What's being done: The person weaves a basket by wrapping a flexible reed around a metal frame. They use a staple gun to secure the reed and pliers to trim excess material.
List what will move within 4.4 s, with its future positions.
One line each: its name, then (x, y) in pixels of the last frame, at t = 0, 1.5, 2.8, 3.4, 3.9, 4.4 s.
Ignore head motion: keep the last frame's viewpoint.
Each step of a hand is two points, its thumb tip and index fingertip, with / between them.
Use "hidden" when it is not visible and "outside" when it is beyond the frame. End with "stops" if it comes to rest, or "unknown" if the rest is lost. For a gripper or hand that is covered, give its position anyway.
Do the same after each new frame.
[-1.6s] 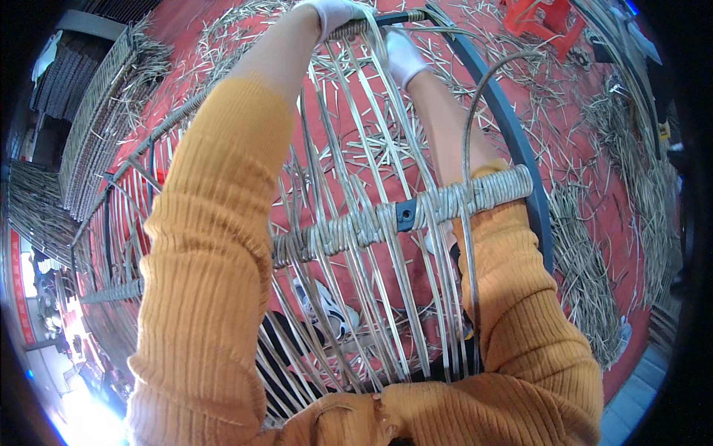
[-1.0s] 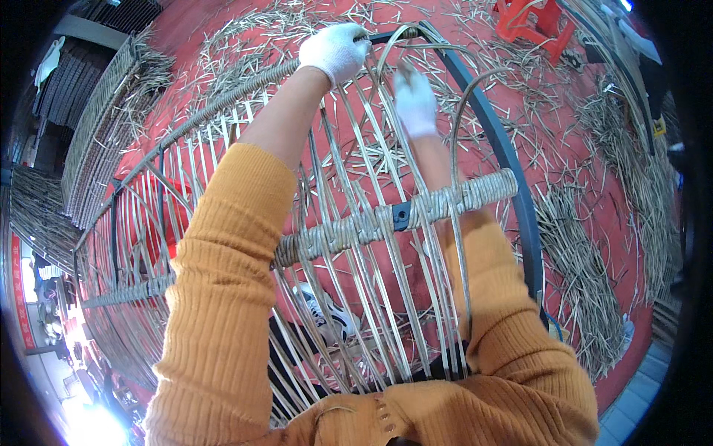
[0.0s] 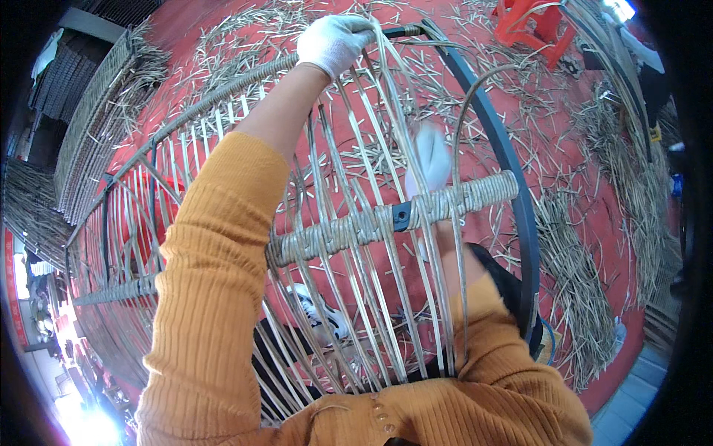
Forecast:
reed-woven metal basket frame: (285, 248) (290, 253) (240, 233) (244, 211) (264, 256) (267, 234)
long flexible reed strand: (392, 78) (401, 52) (462, 277) (469, 362) (465, 338) (515, 362)
left hand: (380, 35)/(376, 30) (376, 36)/(368, 41) (464, 343)/(463, 337) (493, 353)/(499, 344) (445, 181)/(437, 158) (440, 162)/(435, 149)
right hand: (408, 109)/(403, 118) (397, 52)/(397, 42) (478, 359)/(478, 353) (467, 381)/(460, 372) (468, 386)/(461, 392) (531, 300)/(519, 321)

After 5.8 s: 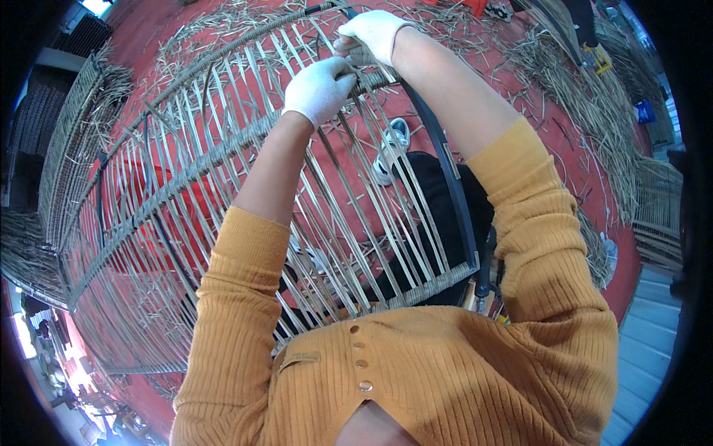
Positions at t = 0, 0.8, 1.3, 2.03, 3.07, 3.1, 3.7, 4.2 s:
reed-woven metal basket frame: (234, 147) (239, 142) (233, 147) (236, 148) (233, 154) (233, 156) (217, 155) (225, 152)
black pneumatic staple gun: (489, 268) (489, 268) (489, 268) (495, 244) (362, 47) (362, 47) (523, 228) (493, 241)
long flexible reed strand: (396, 156) (403, 156) (405, 163) (405, 166) (414, 156) (414, 158) (414, 151) (392, 133)
left hand: (353, 77)/(350, 74) (372, 73)/(363, 74) (375, 76)/(365, 75) (377, 66)/(366, 63) (380, 69)/(374, 67) (380, 69)/(374, 68) (374, 74)/(370, 72) (308, 17)/(314, 8)
right hand: (342, 34)/(342, 43) (384, 50)/(381, 60) (367, 69)/(369, 75) (474, 271)/(500, 251) (430, 63)/(437, 67) (429, 63)/(436, 66) (518, 236)/(519, 223) (482, 256)/(502, 244)

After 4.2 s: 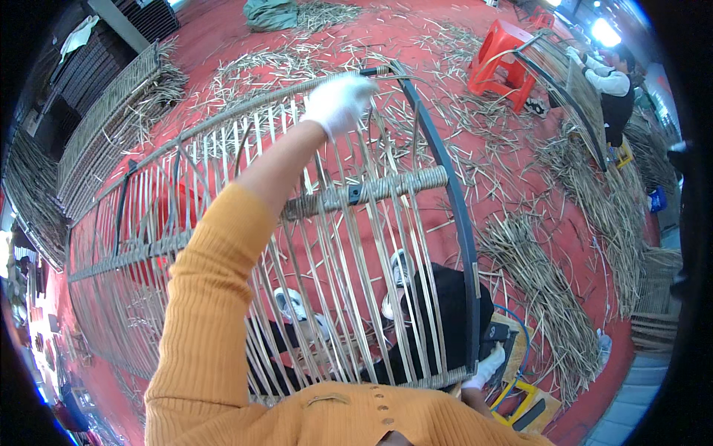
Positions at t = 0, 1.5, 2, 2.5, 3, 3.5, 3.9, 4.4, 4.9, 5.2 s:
reed-woven metal basket frame: (262, 214) (274, 240) (274, 242) (288, 249) (274, 238) (281, 238) (273, 237) (291, 243) (274, 237) (278, 235)
long flexible reed strand: hidden (362, 98) (366, 99) (373, 75) (378, 92) (394, 158) (365, 90) (393, 73) (403, 105) (412, 98)
left hand: (370, 101)/(377, 92) (361, 77)/(357, 74) (362, 79)/(361, 72) (356, 70)/(348, 68) (367, 79)/(370, 74) (366, 75)/(360, 75) (363, 77)/(361, 73) (367, 71)/(354, 72) (368, 81)/(369, 72) (373, 71)/(371, 68)
right hand: (478, 353)/(500, 344) (361, 86)/(360, 89) (373, 94)/(368, 94) (365, 87)/(367, 85) (373, 84)/(367, 86) (450, 287)/(449, 284) (373, 89)/(367, 93) (376, 79)/(369, 77) (377, 81)/(370, 84) (382, 91)/(367, 92)

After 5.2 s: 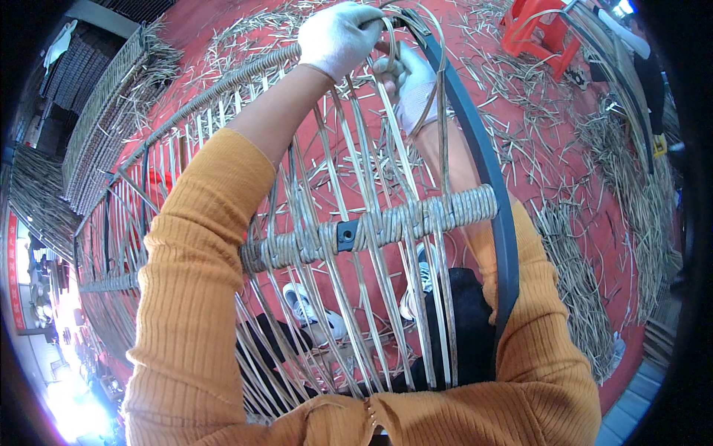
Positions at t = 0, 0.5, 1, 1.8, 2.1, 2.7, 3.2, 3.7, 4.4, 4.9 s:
reed-woven metal basket frame: (263, 254) (270, 251) (296, 245) (261, 272) (259, 264) (239, 231) (238, 240) (241, 229) (224, 239) (240, 233)
long flexible reed strand: (439, 61) (405, 77) (407, 48) (483, 311) (453, 345) (525, 339) (464, 294) (468, 294) (465, 294) (469, 305)
left hand: (379, 23)/(376, 19) (377, 15)/(378, 21) (361, 25)/(355, 28) (474, 183)/(459, 167) (476, 184)/(455, 168) (434, 160)/(429, 147) (434, 172)/(427, 155) (462, 172)/(444, 168) (459, 212)/(443, 195) (472, 177)/(461, 163)
right hand: (395, 50)/(375, 53) (419, 115)/(419, 108) (374, 37)/(373, 36) (490, 386)/(483, 382) (457, 398)/(447, 400) (508, 283)/(496, 300) (438, 93)/(436, 107) (469, 198)/(472, 194) (464, 188)/(471, 194) (497, 367)/(519, 353)

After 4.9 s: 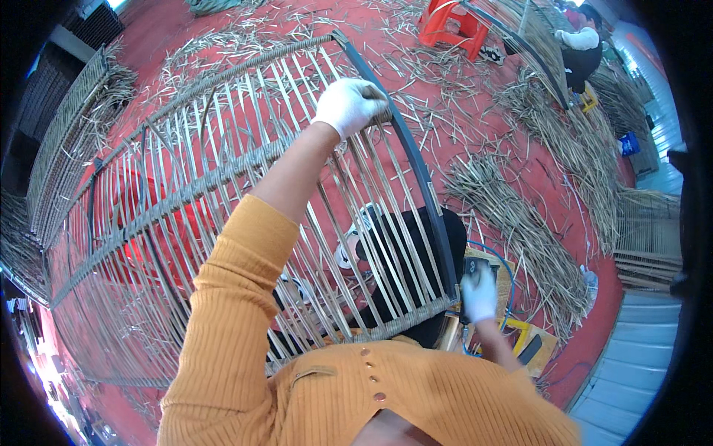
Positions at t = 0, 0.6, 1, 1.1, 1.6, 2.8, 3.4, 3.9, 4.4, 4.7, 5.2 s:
reed-woven metal basket frame: (228, 173) (222, 179) (221, 179) (221, 179) (225, 177) (218, 190) (223, 190) (221, 191) (223, 191) (226, 188) (230, 186)
black pneumatic staple gun: (477, 277) (491, 266) (448, 115) (425, 100) (430, 102) (481, 281) stops
long flexible reed strand: (410, 195) (414, 184) (416, 183) (415, 182) (413, 182) (404, 163) stops
left hand: (386, 105)/(379, 102) (384, 90)/(373, 95) (384, 90)/(373, 96) (384, 90)/(374, 96) (383, 90)/(374, 95) (385, 123)/(367, 120) (388, 126)/(367, 122) stops
right hand: (464, 277)/(479, 262) (481, 271)/(490, 267) (464, 122)/(470, 129) (442, 107)/(453, 112) (443, 112)/(452, 114) (395, 45)/(398, 39) (337, 22)/(345, 23) (330, 26)/(339, 25) (335, 23)/(340, 30) (340, 24)/(335, 26) (345, 27)/(344, 24)

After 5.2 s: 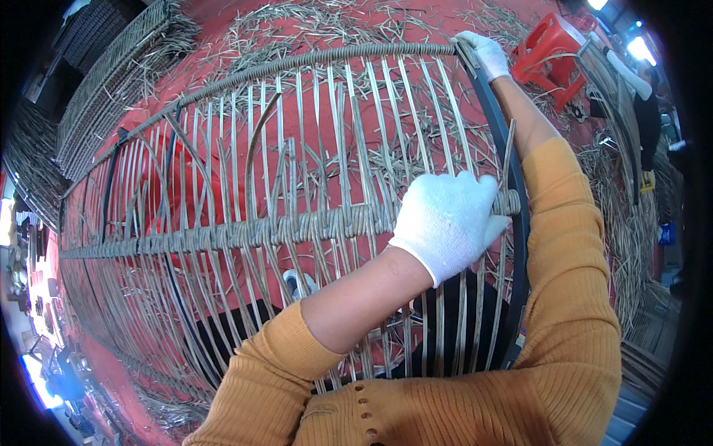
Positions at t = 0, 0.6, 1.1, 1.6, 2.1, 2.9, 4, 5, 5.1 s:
reed-woven metal basket frame: (284, 230) (272, 228) (328, 222) (315, 214) (329, 217) (289, 199) (278, 190) (286, 187) (287, 185)
black pneumatic staple gun: (511, 377) (511, 377) (511, 377) (511, 377) (511, 377) (511, 377) (605, 233) (593, 332) (583, 348)
long flexible reed strand: (468, 56) (462, 75) (514, 302) (486, 377) (504, 399) (508, 105) (515, 83) (506, 129) (506, 131)
left hand: (502, 222)/(477, 200) (498, 217)/(473, 199) (506, 181)/(481, 158) (498, 170)/(485, 137) (530, 165)/(527, 163) (520, 127)/(515, 132) (505, 109)/(492, 94) (505, 102)/(492, 84) (508, 104)/(493, 90)
right hand: (456, 44)/(454, 39) (450, 69)/(449, 74) (511, 347)/(503, 340) (481, 385)/(475, 377) (511, 401)/(501, 413) (597, 208)/(596, 192) (604, 202)/(605, 219) (599, 306)/(600, 307) (589, 326)/(589, 319)

